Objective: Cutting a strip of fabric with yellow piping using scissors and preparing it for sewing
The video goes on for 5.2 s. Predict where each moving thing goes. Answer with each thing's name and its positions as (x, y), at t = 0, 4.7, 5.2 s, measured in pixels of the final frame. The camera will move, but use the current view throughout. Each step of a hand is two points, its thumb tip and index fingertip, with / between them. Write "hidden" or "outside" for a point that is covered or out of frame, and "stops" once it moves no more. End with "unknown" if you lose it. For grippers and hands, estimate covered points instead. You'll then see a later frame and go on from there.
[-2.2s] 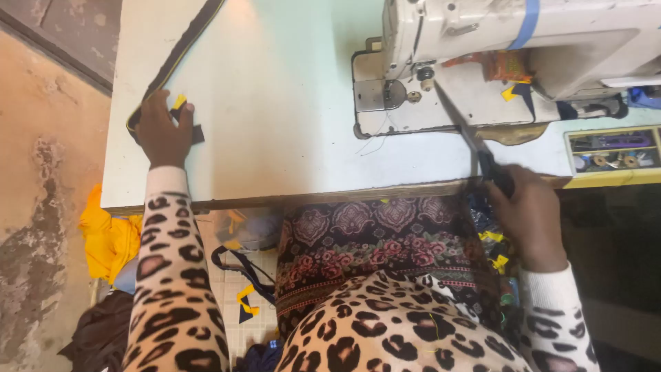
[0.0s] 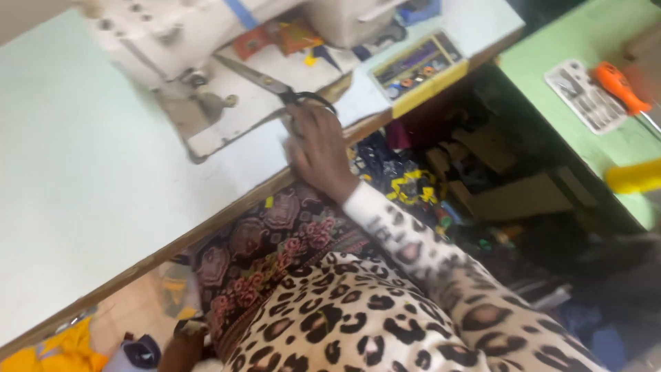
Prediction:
left hand: (199, 306)/(204, 322) (121, 112)/(120, 134) (123, 115)/(122, 139)

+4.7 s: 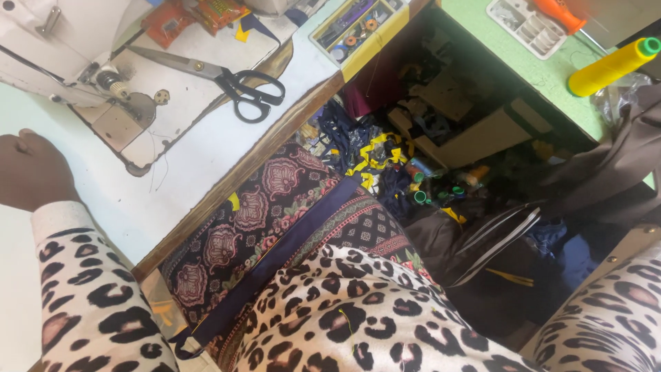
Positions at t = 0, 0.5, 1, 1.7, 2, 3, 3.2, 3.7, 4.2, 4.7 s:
black-handled tailor scissors: (215, 74) (215, 74) (215, 74) (215, 74) (215, 74) (215, 74) (215, 74) (273, 111) (295, 165) (297, 161)
navy fabric strip with yellow piping: (277, 258) (277, 258) (277, 258) (275, 178) (247, 181) (233, 174) (236, 176) (265, 196) (266, 200) (272, 198)
left hand: (21, 134)/(28, 160) (25, 137)/(31, 165) (123, 174)/(123, 191) (198, 180)/(247, 170) (161, 164)/(181, 140) (183, 173)/(183, 149) (172, 154)/(181, 144) (214, 112)/(216, 108) (224, 114)/(225, 110) (226, 119)/(229, 112)

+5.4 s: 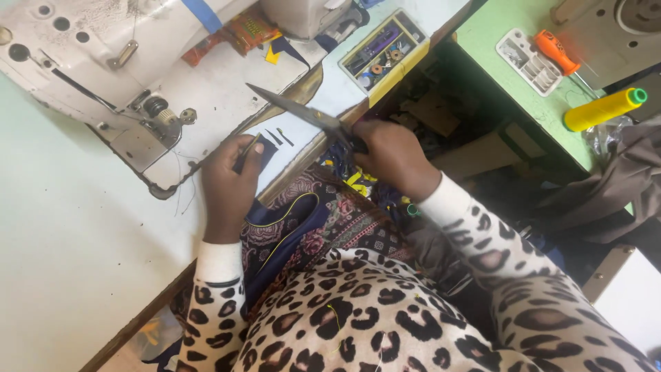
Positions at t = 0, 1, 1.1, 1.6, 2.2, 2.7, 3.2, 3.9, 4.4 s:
black-handled tailor scissors: (328, 123) (300, 72) stops
navy fabric strip with yellow piping: (284, 219) (300, 235) (296, 234) (301, 235) (306, 242) (271, 224) (249, 188) (250, 187) (252, 180)
left hand: (255, 146)/(258, 142) (287, 177)/(285, 120) (289, 178)/(285, 117) (280, 180)/(282, 122) (318, 171)/(303, 140) (286, 180)/(258, 184) (91, 143)/(114, 136) (63, 140)/(69, 118) (162, 154)/(166, 147)
right hand: (350, 156)/(353, 139) outside outside outside (628, 224)/(634, 222) (273, 269)/(266, 257) (310, 208)/(297, 195) (290, 196)/(282, 197) (289, 190)/(280, 189)

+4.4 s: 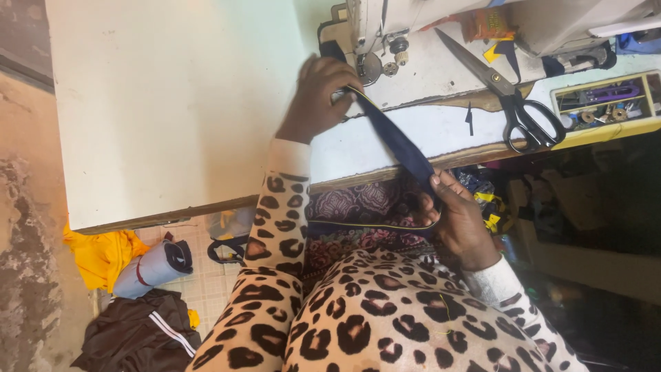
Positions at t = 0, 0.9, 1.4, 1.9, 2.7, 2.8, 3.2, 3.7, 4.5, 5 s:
navy fabric strip with yellow piping: (407, 155) (393, 143) (388, 148) (387, 148) (374, 150) (377, 148) (379, 115) (345, 115) (231, 240) (231, 240)
yellow and navy shirt: hidden hidden hidden (487, 192) (487, 192) (487, 192) (487, 192) (494, 201) (658, 287) (270, 60)
left hand: (354, 95)/(361, 92) (349, 62)/(337, 21) (372, 92)/(355, 52) (369, 88)/(355, 60) (387, 112)/(358, 58) (402, 145)/(380, 87) (436, 147)/(454, 118) (431, 152)/(443, 121) (538, 217)/(555, 186) (111, 119)/(82, 61)
right hand: (433, 181)/(423, 176) (414, 183)/(403, 184) (403, 187)/(391, 188) (401, 183)/(386, 189) (491, 212)/(484, 210) (492, 235)/(487, 240) (446, 264)/(444, 259) (427, 213)/(446, 202) (588, 222)/(578, 209) outside

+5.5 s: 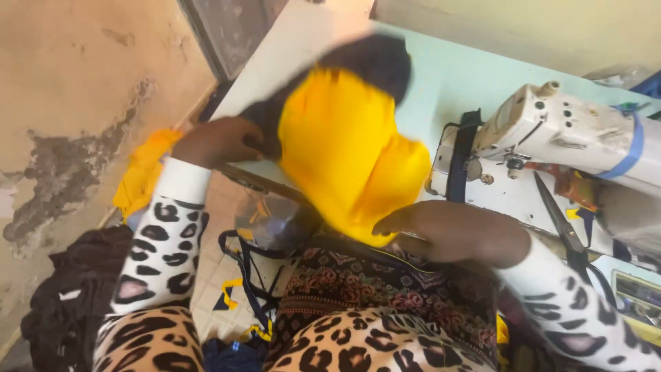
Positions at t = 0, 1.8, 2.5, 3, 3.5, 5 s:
navy fabric strip with yellow piping: (456, 181) (456, 181) (456, 181) (456, 181) (513, 235) hidden
yellow and navy shirt: (341, 139) (355, 54) (464, 215) outside hidden hidden
left hand: (259, 153)/(263, 145) (270, 4)/outside unknown
right hand: (396, 237)/(375, 234) (580, 43)/(583, 31) unknown

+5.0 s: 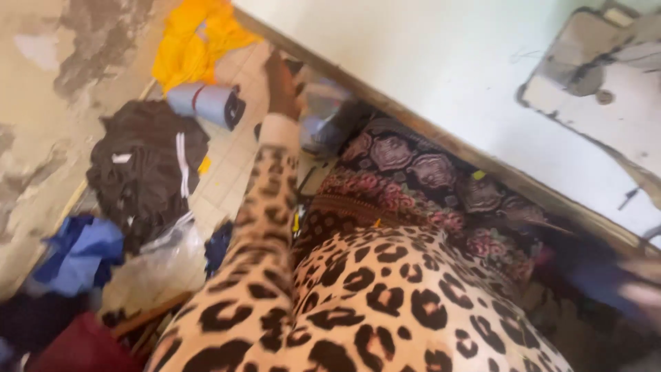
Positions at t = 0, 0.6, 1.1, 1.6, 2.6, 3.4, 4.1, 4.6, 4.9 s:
navy fabric strip with yellow piping: hidden (406, 202) (372, 163) (370, 129) (391, 116) (390, 111) (530, 118) (549, 123) (520, 184)
left hand: (271, 51)/(281, 56) (348, 159)/(349, 171) (283, 88)/(281, 86) (278, 55)/(278, 52) (273, 51)/(276, 54) (275, 35)/(267, 46) (525, 177)/(543, 171) (546, 181)/(559, 180) (481, 141)/(465, 149)

